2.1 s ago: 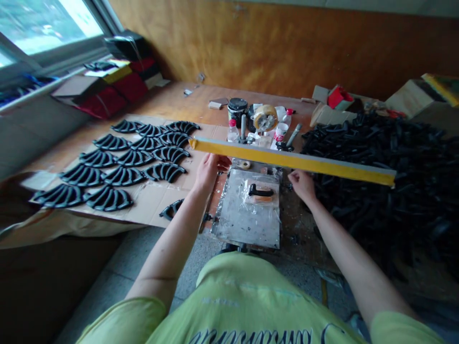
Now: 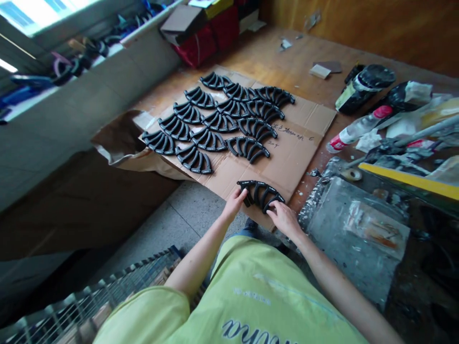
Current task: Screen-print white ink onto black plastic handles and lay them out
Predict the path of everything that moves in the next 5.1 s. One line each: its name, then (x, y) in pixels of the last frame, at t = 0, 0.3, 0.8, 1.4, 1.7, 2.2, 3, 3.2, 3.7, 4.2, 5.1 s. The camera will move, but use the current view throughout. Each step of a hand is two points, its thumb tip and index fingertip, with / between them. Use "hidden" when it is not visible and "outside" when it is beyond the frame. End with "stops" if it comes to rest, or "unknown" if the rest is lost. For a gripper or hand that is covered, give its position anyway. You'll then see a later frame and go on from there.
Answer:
black plastic handle: (244, 192) (242, 184) (244, 184) (235, 186) (237, 185) (240, 181) (244, 178) (243, 179) (219, 163) (230, 165) (260, 181)
fan-shaped bunch of black plastic handles: (264, 195) (265, 193) (265, 194) (265, 194) (265, 194) (266, 193) (265, 189) (264, 189) (239, 169) (246, 170) (270, 185)
left hand: (247, 189)/(249, 190) (244, 182)/(246, 186) (246, 183)/(247, 188) (236, 185)/(231, 190) (238, 185)/(232, 190) (242, 184)/(236, 186) (261, 201)/(256, 188) (268, 205)/(260, 191) (242, 182)/(234, 172) (253, 185)/(246, 172) (350, 242)/(351, 224)
right hand: (269, 211)/(269, 207) (271, 213)/(270, 207) (279, 215)/(277, 210) (284, 218)/(282, 213) (288, 220)/(285, 216) (274, 214)/(272, 206) (269, 215)/(267, 206) (278, 215)/(273, 207) (299, 220)/(294, 212) (339, 240)/(333, 230) (456, 252)/(441, 240)

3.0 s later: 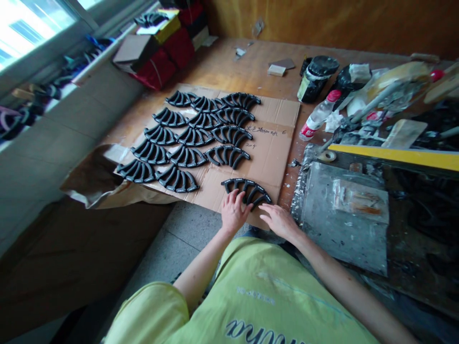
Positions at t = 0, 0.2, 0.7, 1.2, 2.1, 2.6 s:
black plastic handle: (228, 186) (228, 187) (201, 177) (211, 178) (241, 186) (241, 186)
fan-shaped bunch of black plastic handles: (252, 191) (251, 191) (222, 179) (228, 178) (253, 187) (253, 187)
left hand: (251, 204)/(243, 192) (259, 206)/(249, 194) (229, 190)/(219, 183) (240, 190)/(230, 180) (341, 220)/(337, 203) (341, 214)/(339, 194)
right hand: (262, 215)/(258, 207) (269, 214)/(263, 207) (289, 213)/(283, 206) (328, 222)/(320, 213) (428, 203)/(414, 195) (382, 199)/(375, 190)

